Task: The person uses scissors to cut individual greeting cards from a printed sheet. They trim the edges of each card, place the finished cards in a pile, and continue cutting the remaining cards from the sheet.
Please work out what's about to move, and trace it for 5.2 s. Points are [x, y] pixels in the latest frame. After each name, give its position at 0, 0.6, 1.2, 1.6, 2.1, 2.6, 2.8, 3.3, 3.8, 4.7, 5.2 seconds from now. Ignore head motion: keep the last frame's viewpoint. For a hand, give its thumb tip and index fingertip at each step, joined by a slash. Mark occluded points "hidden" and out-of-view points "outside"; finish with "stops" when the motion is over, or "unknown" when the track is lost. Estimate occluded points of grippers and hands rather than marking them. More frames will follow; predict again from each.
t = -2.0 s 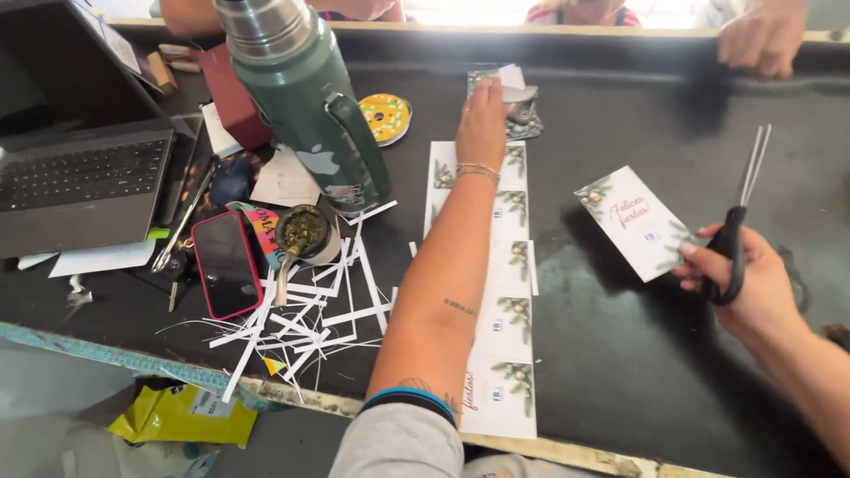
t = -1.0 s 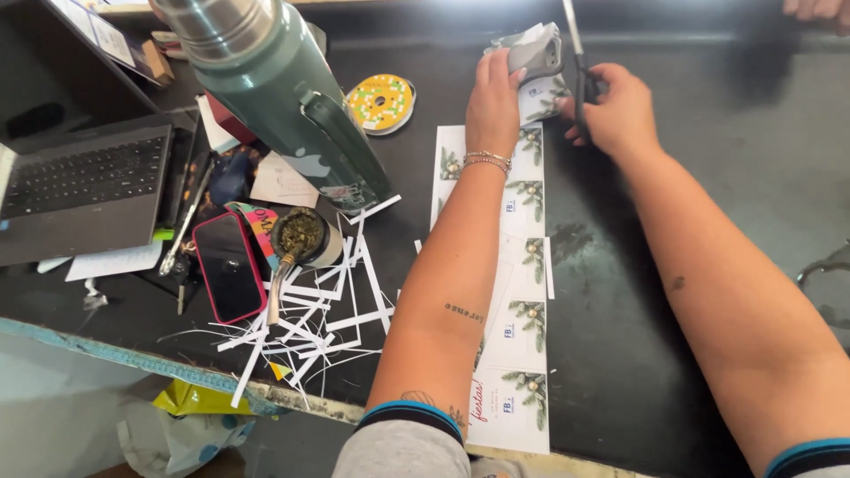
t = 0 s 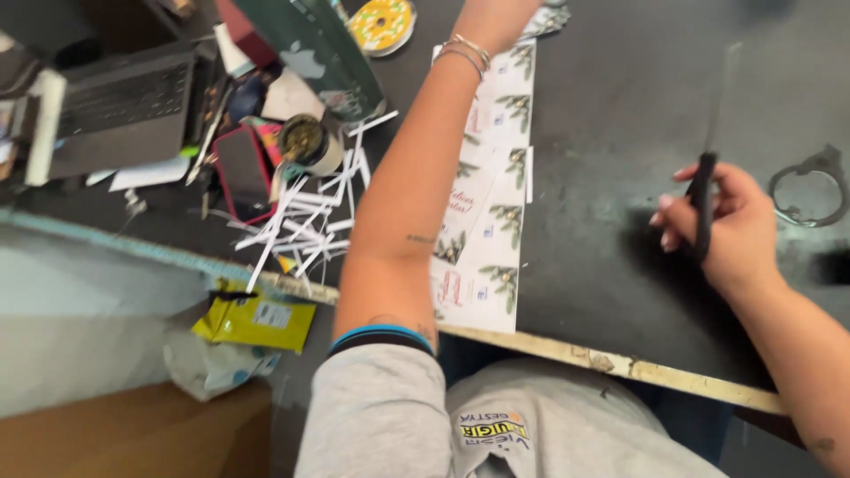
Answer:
black-handled scissors: [707, 166] [732, 170] [743, 160] [744, 156] [740, 158] [730, 161] [712, 170] [714, 164] [749, 169] [636, 239] [633, 240]
holiday greeting card: [464, 206] [457, 211] [444, 216] [447, 207] [445, 200] [444, 199] [444, 193] [631, 126] [604, 192] [552, 178] [539, 186]
left hand: [543, 10]/outside [479, 247]/[442, 182] [450, 259]/[408, 204] [449, 255]/[410, 186] [444, 245]/[415, 175] [428, 220]/[409, 167] [433, 184]/[426, 172] [603, 151]/[593, 124] [629, 237]/[630, 238] [587, 198]/[625, 218] [592, 204]/[587, 259]
right hand: [663, 202]/[677, 182] [684, 208]/[700, 190] [693, 196]/[711, 178] [693, 194]/[713, 176] [692, 195]/[708, 179] [686, 201]/[701, 184] [669, 207]/[684, 189] [655, 209]/[685, 177] [675, 209]/[711, 182] [605, 275]/[614, 256] [604, 277]/[612, 255]

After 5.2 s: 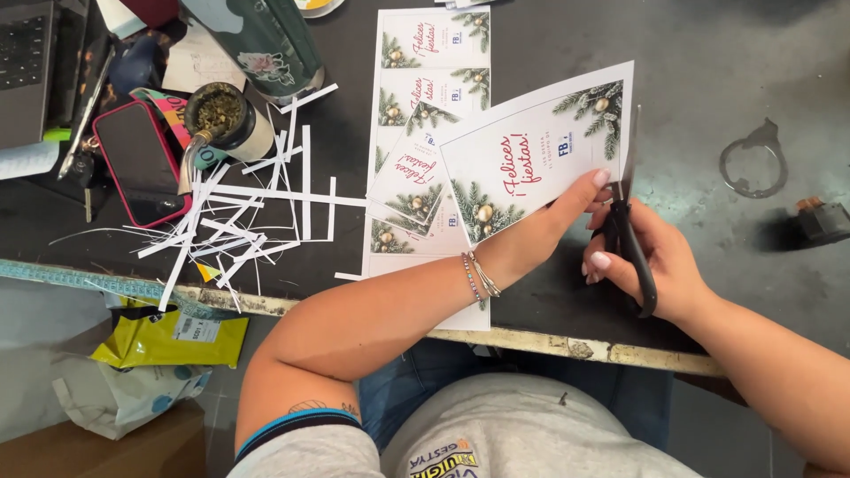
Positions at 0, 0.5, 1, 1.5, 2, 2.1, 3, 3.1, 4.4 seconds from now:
black-handled scissors: [622, 212] [620, 210] [620, 211] [619, 210] [622, 209] [622, 208] [624, 207] [624, 205] [640, 208]
holiday greeting card: [538, 153] [540, 156] [539, 156] [536, 157] [536, 157] [536, 157] [535, 157] [535, 156] [558, 170]
left hand: [608, 169]/[596, 234] [602, 169]/[598, 224] [604, 175]/[604, 218] [602, 175]/[587, 229] [601, 174]/[591, 234] [602, 177]/[587, 233] [602, 178]/[594, 230] [602, 179]/[591, 231] [620, 205]/[623, 222]
right hand: [594, 254]/[598, 231] [595, 252]/[593, 227] [593, 248]/[596, 234] [592, 243]/[599, 238] [593, 243]/[600, 239] [593, 243]/[600, 238] [594, 242]/[603, 237] [594, 241]/[602, 235] [603, 234]/[619, 243]

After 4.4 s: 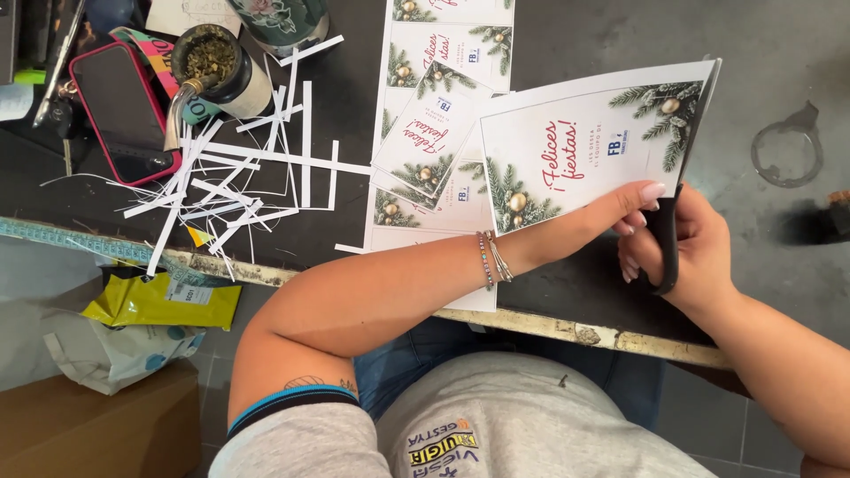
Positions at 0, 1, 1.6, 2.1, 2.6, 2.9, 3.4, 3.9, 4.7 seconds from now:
black-handled scissors: [671, 193] [674, 184] [667, 177] [681, 168] stops
holiday greeting card: [588, 146] [592, 137] [589, 30] [617, 38] [632, 47] stops
left hand: [656, 189]/[652, 207] [653, 181]/[654, 197] [584, 59]/[512, 17] [599, 83]/outside [613, 98]/[603, 4] [615, 97]/[604, 5] [616, 99]/[605, 10] stops
right hand: [627, 219]/[643, 229] [627, 210]/[646, 221] [631, 219]/[642, 214] [652, 216]/[651, 205] [654, 217]/[652, 204] [656, 217]/[653, 203] [654, 216]/[652, 202] [654, 215]/[653, 203] [649, 212]/[654, 204]

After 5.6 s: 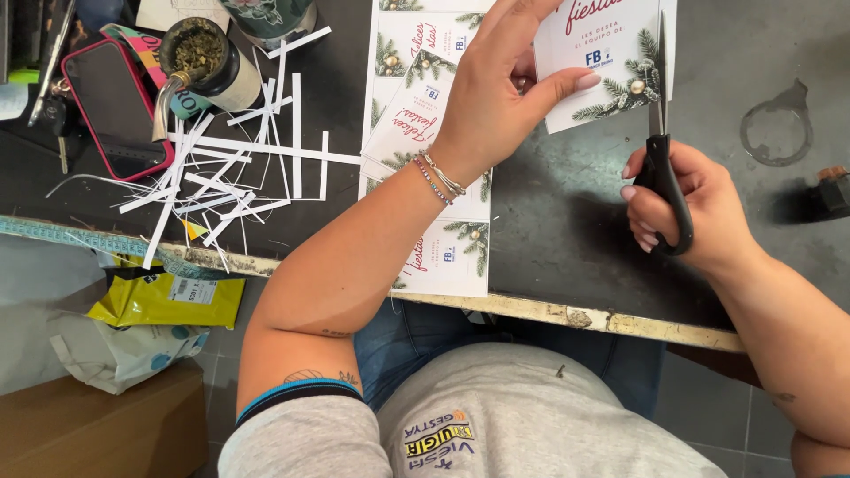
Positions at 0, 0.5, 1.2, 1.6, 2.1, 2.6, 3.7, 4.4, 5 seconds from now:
black-handled scissors: [659, 141] [656, 141] [682, 143] [681, 146] [675, 159] [673, 163] [698, 132] stops
holiday greeting card: [602, 29] [601, 30] [632, 61] [631, 64] [629, 64] [628, 64] [643, 94] stops
left hand: [586, 74]/outside [585, 74]/outside [617, 119]/[618, 12] [619, 124]/[618, 16] [617, 122]/[618, 17] [617, 122]/[618, 17] [627, 156]/[638, 53] stops
right hand: [625, 189]/[633, 182] [623, 187]/[631, 181] [638, 185]/[641, 174] [637, 183]/[642, 174] [633, 182]/[642, 174] [632, 182]/[641, 175] [645, 182]/[660, 181] [642, 188]/[658, 174] [638, 187]/[657, 174]

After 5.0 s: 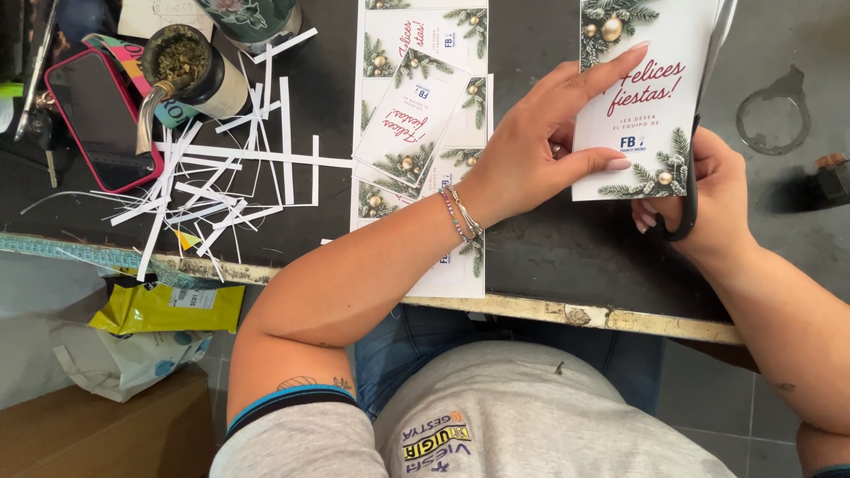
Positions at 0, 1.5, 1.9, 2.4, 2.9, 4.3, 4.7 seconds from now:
black-handled scissors: [695, 127] [700, 113] [710, 111] [713, 113] [714, 113] [718, 103] [726, 98]
holiday greeting card: [641, 94] [646, 106] [650, 121] [654, 125] [656, 124] [609, 42] [615, 45]
left hand: [625, 159]/[635, 53] [624, 169]/[641, 69] [625, 182]/[647, 83] [628, 190]/[651, 91] [628, 187]/[652, 90] [538, 32]/outside [552, 46]/outside
right hand: [637, 183]/[655, 169] [633, 170]/[647, 158] [656, 160]/[651, 127] [640, 159]/[652, 123] [640, 160]/[653, 119] [689, 161]/[675, 145] [689, 156]/[682, 141]

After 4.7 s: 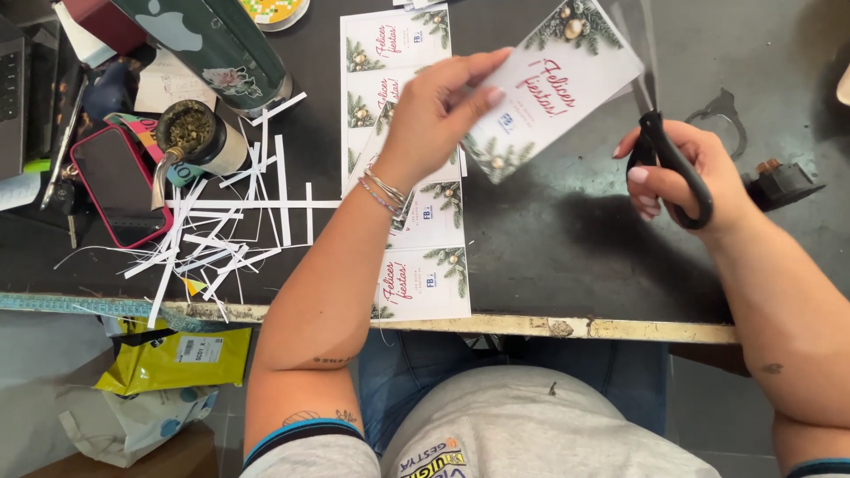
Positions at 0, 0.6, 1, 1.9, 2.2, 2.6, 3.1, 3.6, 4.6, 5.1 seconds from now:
black-handled scissors: [652, 122] [685, 110] [685, 111] [688, 119] [689, 117] [689, 116] [649, 122] [641, 125] stops
holiday greeting card: [550, 88] [607, 117] [612, 138] [617, 162] [618, 162] [616, 146] [552, 79] [534, 79] stops
left hand: [498, 93]/[506, 54] [554, 153]/[554, 102] [567, 179]/[561, 134] [575, 215]/[562, 167] [575, 214]/[568, 164] [567, 191]/[566, 145] [485, 75]/[497, 49] [469, 64]/[486, 35] stops
right hand: [630, 173]/[624, 160] [639, 149]/[644, 138] [639, 156]/[643, 148] [627, 155]/[648, 145] [620, 155]/[642, 140] [634, 149]/[644, 123] [626, 169]/[619, 153] [629, 174]/[614, 158] [626, 171]/[616, 163] [624, 169]/[617, 164]

